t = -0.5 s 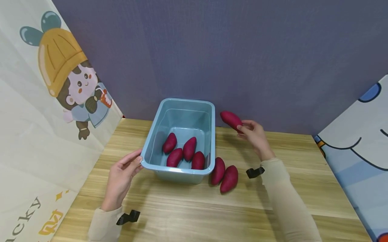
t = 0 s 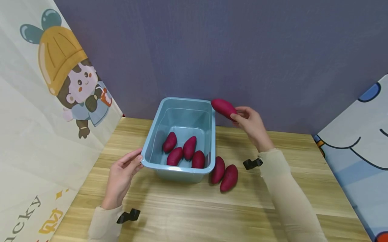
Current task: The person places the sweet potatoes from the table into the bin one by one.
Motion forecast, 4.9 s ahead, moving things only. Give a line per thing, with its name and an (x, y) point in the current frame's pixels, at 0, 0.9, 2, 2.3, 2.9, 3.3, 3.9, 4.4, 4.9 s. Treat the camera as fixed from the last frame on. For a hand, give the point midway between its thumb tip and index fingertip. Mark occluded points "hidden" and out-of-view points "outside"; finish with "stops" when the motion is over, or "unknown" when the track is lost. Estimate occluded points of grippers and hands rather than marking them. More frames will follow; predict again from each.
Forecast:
purple-red sweet potato: (224, 108) (187, 94) (190, 133) stops
right hand: (234, 111) (191, 99) (182, 122) (179, 119) (184, 117) (213, 132) (234, 168) (233, 177) (238, 178)

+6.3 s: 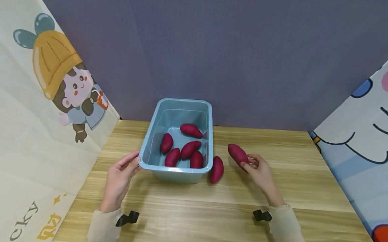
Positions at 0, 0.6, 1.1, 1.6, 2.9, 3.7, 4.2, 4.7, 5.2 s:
purple-red sweet potato: (238, 155) (234, 134) (212, 107) (185, 99) (175, 134) (181, 137) stops
right hand: (247, 159) (243, 137) (222, 109) (193, 100) (182, 121) (187, 108) (214, 123) (224, 150) (223, 162)

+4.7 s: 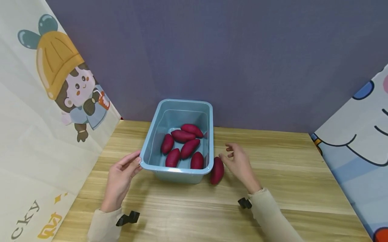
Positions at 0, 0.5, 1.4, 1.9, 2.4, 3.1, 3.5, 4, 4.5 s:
purple-red sweet potato: (218, 171) (217, 170) (217, 170) (221, 166) (228, 151) (222, 121) (199, 111) (175, 118) (173, 129)
right hand: (225, 150) (224, 161) (220, 165) (225, 160) (233, 145) (226, 112) (201, 102) (176, 109) (172, 124)

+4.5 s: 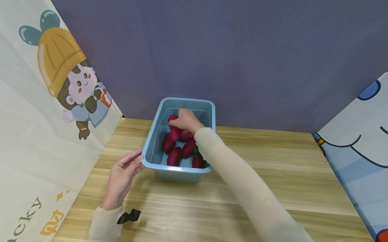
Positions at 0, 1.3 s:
purple-red sweet potato: (175, 128) (180, 141)
right hand: (175, 122) (202, 117)

